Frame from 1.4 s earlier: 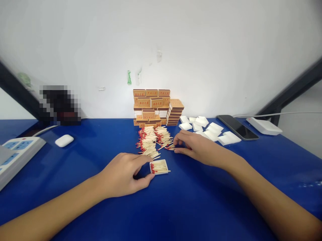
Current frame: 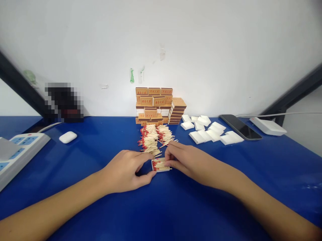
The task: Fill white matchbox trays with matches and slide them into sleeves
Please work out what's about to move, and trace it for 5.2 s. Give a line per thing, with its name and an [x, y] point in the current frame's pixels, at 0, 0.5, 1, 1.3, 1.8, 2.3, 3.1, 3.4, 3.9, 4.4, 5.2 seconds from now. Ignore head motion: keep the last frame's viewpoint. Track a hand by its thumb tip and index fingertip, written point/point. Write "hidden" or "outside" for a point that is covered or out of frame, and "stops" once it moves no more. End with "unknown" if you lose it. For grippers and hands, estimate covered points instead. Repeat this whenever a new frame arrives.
white matchbox tray with matches: [160, 165] [160, 165] [160, 165] [160, 165] [161, 165] [161, 165] [159, 159] [158, 159] [161, 164] [161, 165] [162, 167]
red-tipped wooden match: hidden hidden hidden hidden [164, 172] [164, 172] [164, 172] [164, 174] [161, 163] hidden hidden
left hand: [153, 171]/[156, 161] [153, 171]/[156, 162] [153, 172]/[155, 162] [153, 171]/[156, 162] [153, 170]/[157, 159] [154, 171]/[156, 160] [152, 165]/[155, 154] [152, 165]/[155, 154] [153, 170]/[158, 158] stops
right hand: [165, 162]/[170, 164] [167, 178]/[172, 171] [166, 169]/[168, 172] [165, 168]/[167, 172] [166, 164]/[163, 168] [165, 162]/[163, 165] [168, 175]/[171, 174] [168, 173]/[172, 177] [167, 164]/[171, 168] [170, 163]/[170, 167] [169, 164]/[171, 169]

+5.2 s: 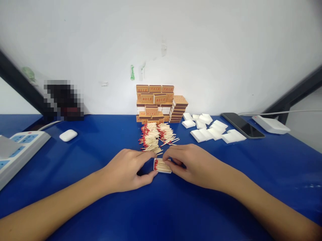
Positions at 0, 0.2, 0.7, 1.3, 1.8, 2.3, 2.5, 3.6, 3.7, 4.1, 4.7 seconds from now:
red-tipped wooden match: [174, 144] [174, 144] [174, 145] [161, 161] hidden hidden hidden hidden hidden hidden hidden
red-tipped wooden match: hidden hidden hidden [167, 143] [167, 143] [168, 146] [169, 147] [161, 161] [161, 161] hidden hidden
right hand: [171, 162]/[172, 168] [169, 163]/[171, 169] [179, 146]/[180, 148] [170, 163]/[173, 167] [172, 145]/[169, 145] [171, 147]/[172, 149] [172, 145]/[173, 147] [167, 160]/[168, 163] [167, 160]/[168, 163] [184, 138]/[183, 139] [179, 141]/[174, 140]

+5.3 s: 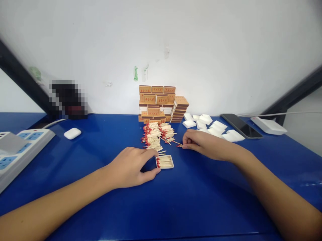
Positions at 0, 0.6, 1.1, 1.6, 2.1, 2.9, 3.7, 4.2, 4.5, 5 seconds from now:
small bunch of red-tipped matches: [182, 145] [164, 158] [165, 160] hidden hidden hidden hidden hidden hidden hidden
red-tipped wooden match: hidden hidden hidden hidden [178, 144] [164, 158] [163, 159] hidden hidden hidden
right hand: [183, 144]/[187, 148] [167, 158]/[170, 161] [167, 159]/[170, 162] [168, 155]/[167, 158] [181, 145]/[183, 146] [170, 157]/[174, 160] [167, 155]/[167, 158] [169, 156]/[165, 160] [169, 158]/[164, 161] [171, 159]/[168, 164]

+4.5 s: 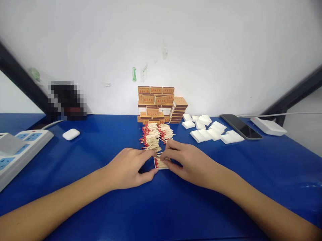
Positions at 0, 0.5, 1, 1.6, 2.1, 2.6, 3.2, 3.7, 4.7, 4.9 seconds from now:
white matchbox tray with matches: [163, 162] [163, 162] [163, 163] [164, 171] [161, 160] stops
left hand: [155, 169]/[155, 161] [155, 169]/[156, 158] [156, 170]/[156, 160] [156, 179]/[156, 169] [155, 167]/[154, 158] stops
right hand: [167, 160]/[163, 163] [170, 161]/[166, 165] [176, 143]/[170, 141] [163, 155]/[166, 157] [169, 151]/[171, 155] [165, 159]/[167, 162] [163, 160]/[166, 163] [162, 161]/[161, 163] [164, 160]/[166, 162] [163, 160]/[166, 162]

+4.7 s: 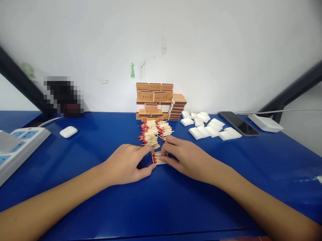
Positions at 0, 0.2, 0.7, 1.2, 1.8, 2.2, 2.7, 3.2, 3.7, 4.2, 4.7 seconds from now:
right hand: [162, 157]/[164, 159] [162, 157]/[165, 159] [164, 156]/[164, 158] [164, 152]/[163, 155] [166, 156]/[160, 158] [165, 158]/[160, 160] [162, 158]/[165, 160] [163, 155]/[167, 158] [162, 156]/[162, 159] [165, 158]/[160, 161] [169, 161]/[165, 165]

